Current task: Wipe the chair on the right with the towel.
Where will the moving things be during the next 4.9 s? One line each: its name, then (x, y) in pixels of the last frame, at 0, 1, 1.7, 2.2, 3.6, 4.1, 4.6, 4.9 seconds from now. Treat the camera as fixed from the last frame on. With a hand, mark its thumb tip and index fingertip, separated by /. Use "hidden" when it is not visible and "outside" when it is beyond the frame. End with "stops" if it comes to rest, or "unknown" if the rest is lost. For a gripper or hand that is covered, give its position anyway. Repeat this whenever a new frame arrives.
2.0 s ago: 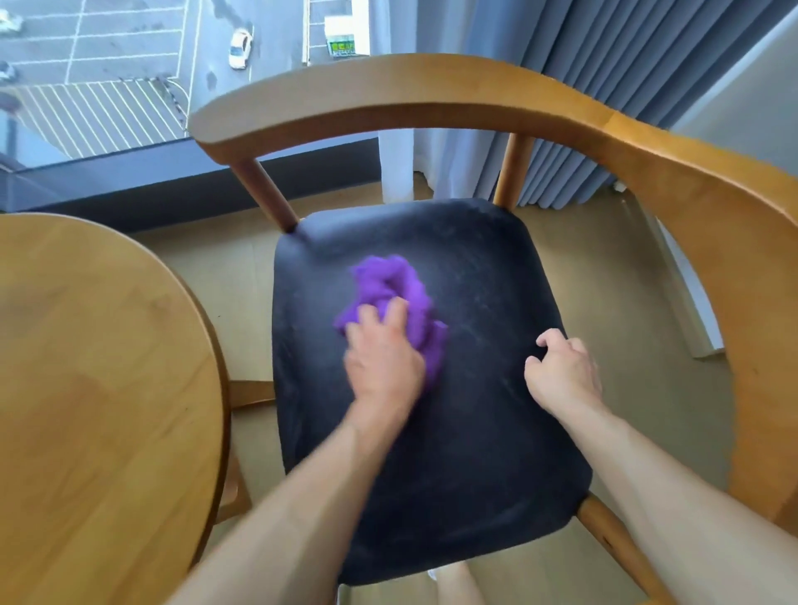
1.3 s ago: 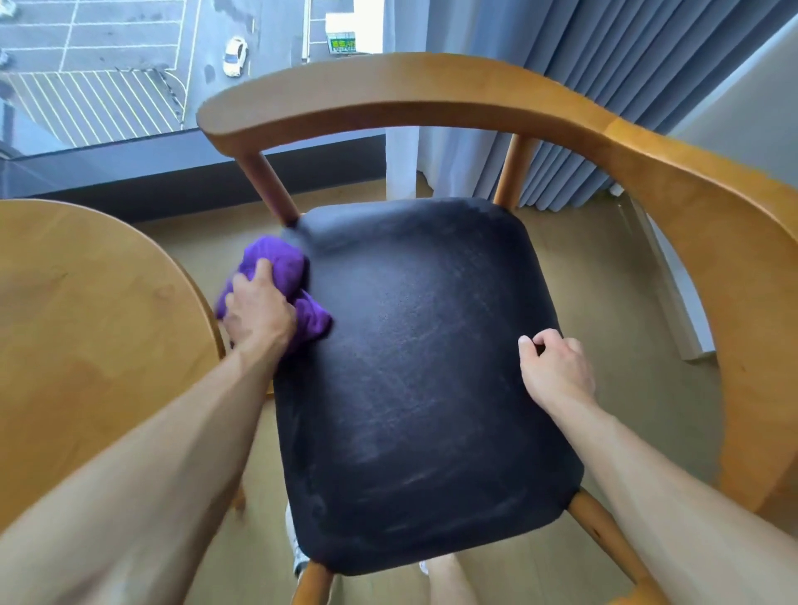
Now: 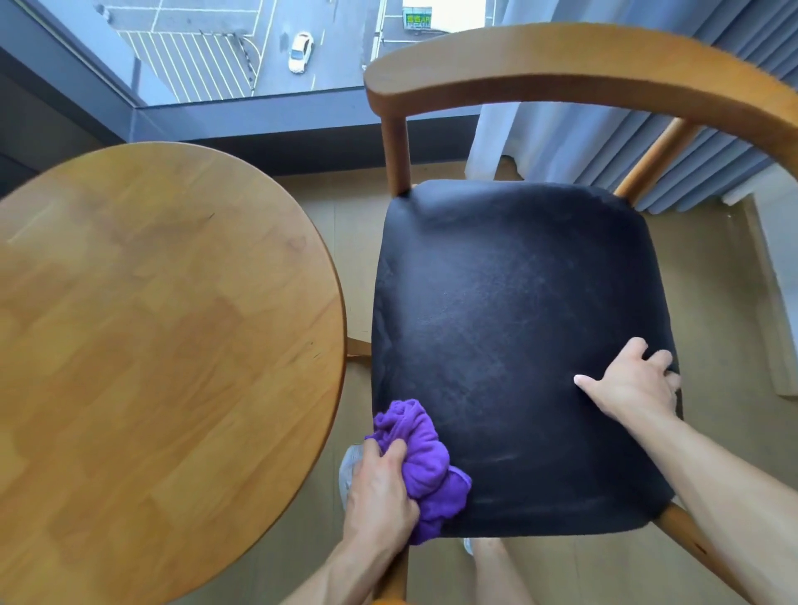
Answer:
purple towel: (420, 468) (436, 455) (462, 272) (396, 162) (581, 204) (632, 171) (627, 174) (554, 260)
left hand: (398, 489)/(407, 467) (424, 469)/(424, 443) (465, 251)/(479, 243) (324, 113)/(350, 116) (548, 172)/(562, 176) (612, 174)/(619, 177) (610, 183)/(618, 179) (544, 258)/(561, 257)
right hand: (578, 379)/(642, 352) (576, 378)/(650, 345) (488, 262)/(483, 267) (446, 156)/(445, 147) (625, 228)/(641, 202) (649, 200)/(651, 176) (645, 200)/(643, 186) (575, 274)/(564, 261)

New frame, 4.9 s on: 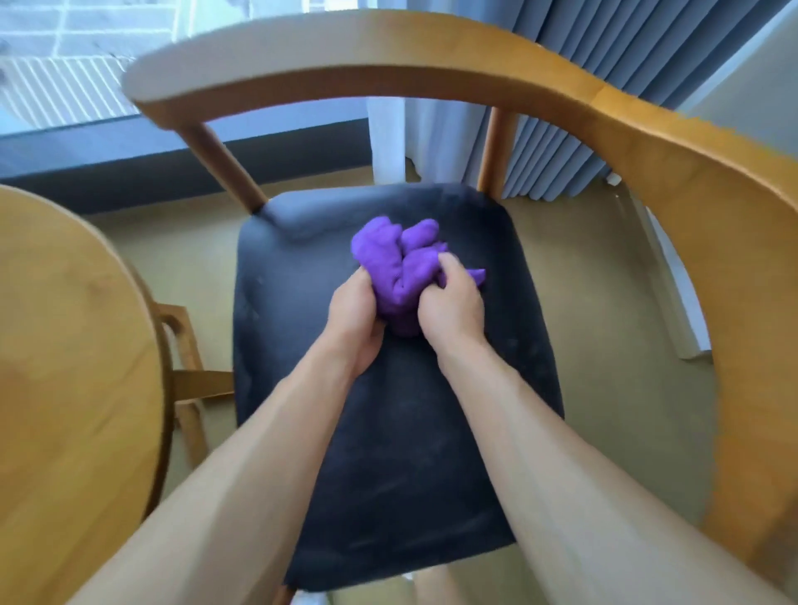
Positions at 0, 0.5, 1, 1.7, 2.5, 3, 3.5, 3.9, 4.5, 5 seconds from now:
purple towel: (403, 267) (98, 564) outside outside outside (601, 584) (602, 588) outside hidden hidden
left hand: (391, 266)/(411, 263) (64, 543)/(138, 515) outside outside outside (622, 570)/(622, 570) (608, 589)/(596, 552) outside unknown
right hand: (424, 280)/(414, 267) outside/(131, 600) outside outside outside (630, 571)/(606, 549) (634, 583)/(603, 544) outside unknown

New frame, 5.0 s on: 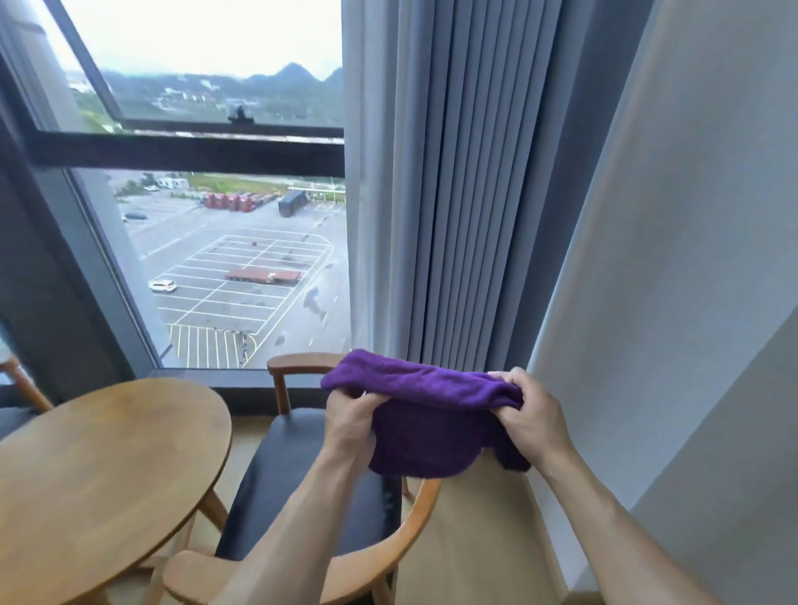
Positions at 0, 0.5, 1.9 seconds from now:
purple towel: (428, 412) (463, 329) (436, 435)
left hand: (397, 394)/(387, 380) (420, 286)/(388, 264) (435, 425)/(422, 411)
right hand: (488, 399)/(490, 393) (504, 303)/(500, 314) (442, 429)/(445, 428)

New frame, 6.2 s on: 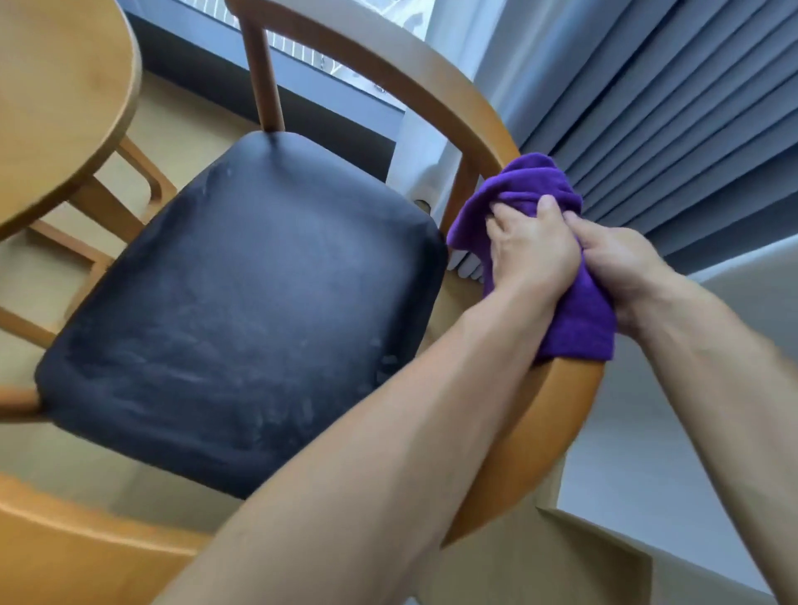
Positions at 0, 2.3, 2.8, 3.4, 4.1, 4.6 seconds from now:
purple towel: (542, 250) hidden hidden (325, 27) (367, 41) (308, 21)

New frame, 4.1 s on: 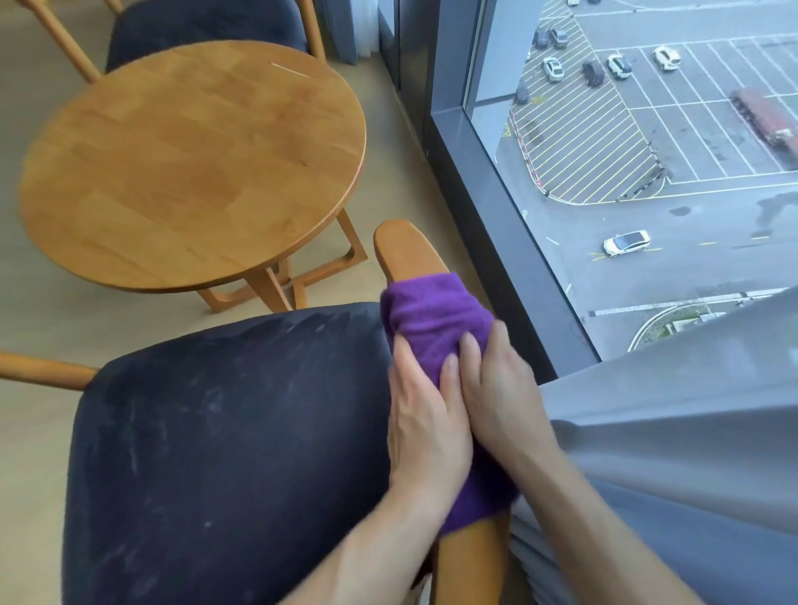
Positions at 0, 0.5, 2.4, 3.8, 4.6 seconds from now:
purple towel: (446, 368) (428, 299) outside outside outside
left hand: (450, 348)/(409, 318) (423, 273)/(369, 252) outside outside outside
right hand: (463, 337)/(473, 357) (432, 272)/(445, 286) outside outside outside

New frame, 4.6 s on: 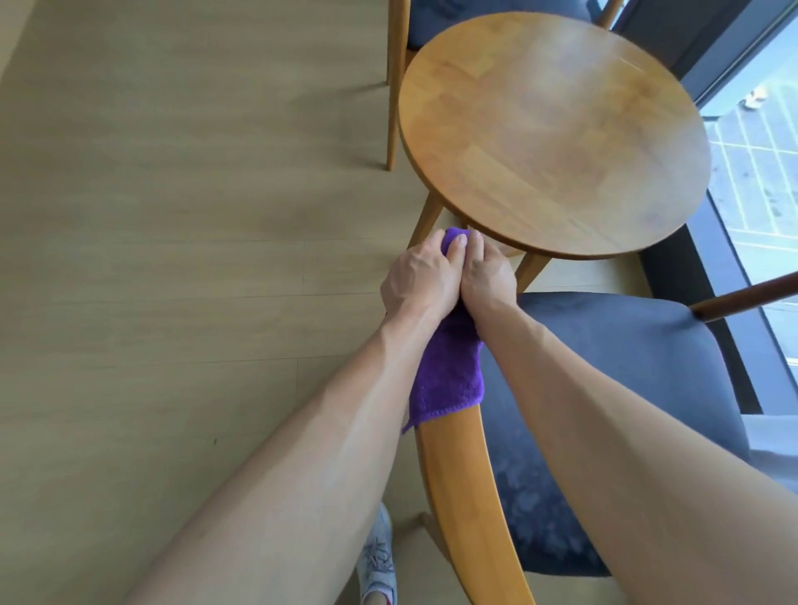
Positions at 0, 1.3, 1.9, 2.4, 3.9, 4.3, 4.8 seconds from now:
purple towel: (449, 331) (465, 467) (450, 330) (476, 516) outside outside outside
left hand: (455, 232)/(447, 245) (455, 420)/(440, 368) (458, 259)/(452, 227) (522, 530)/(516, 481) outside outside outside
right hand: (472, 242)/(468, 251) (463, 411)/(476, 441) (475, 259)/(469, 271) (529, 540)/(517, 533) outside outside outside

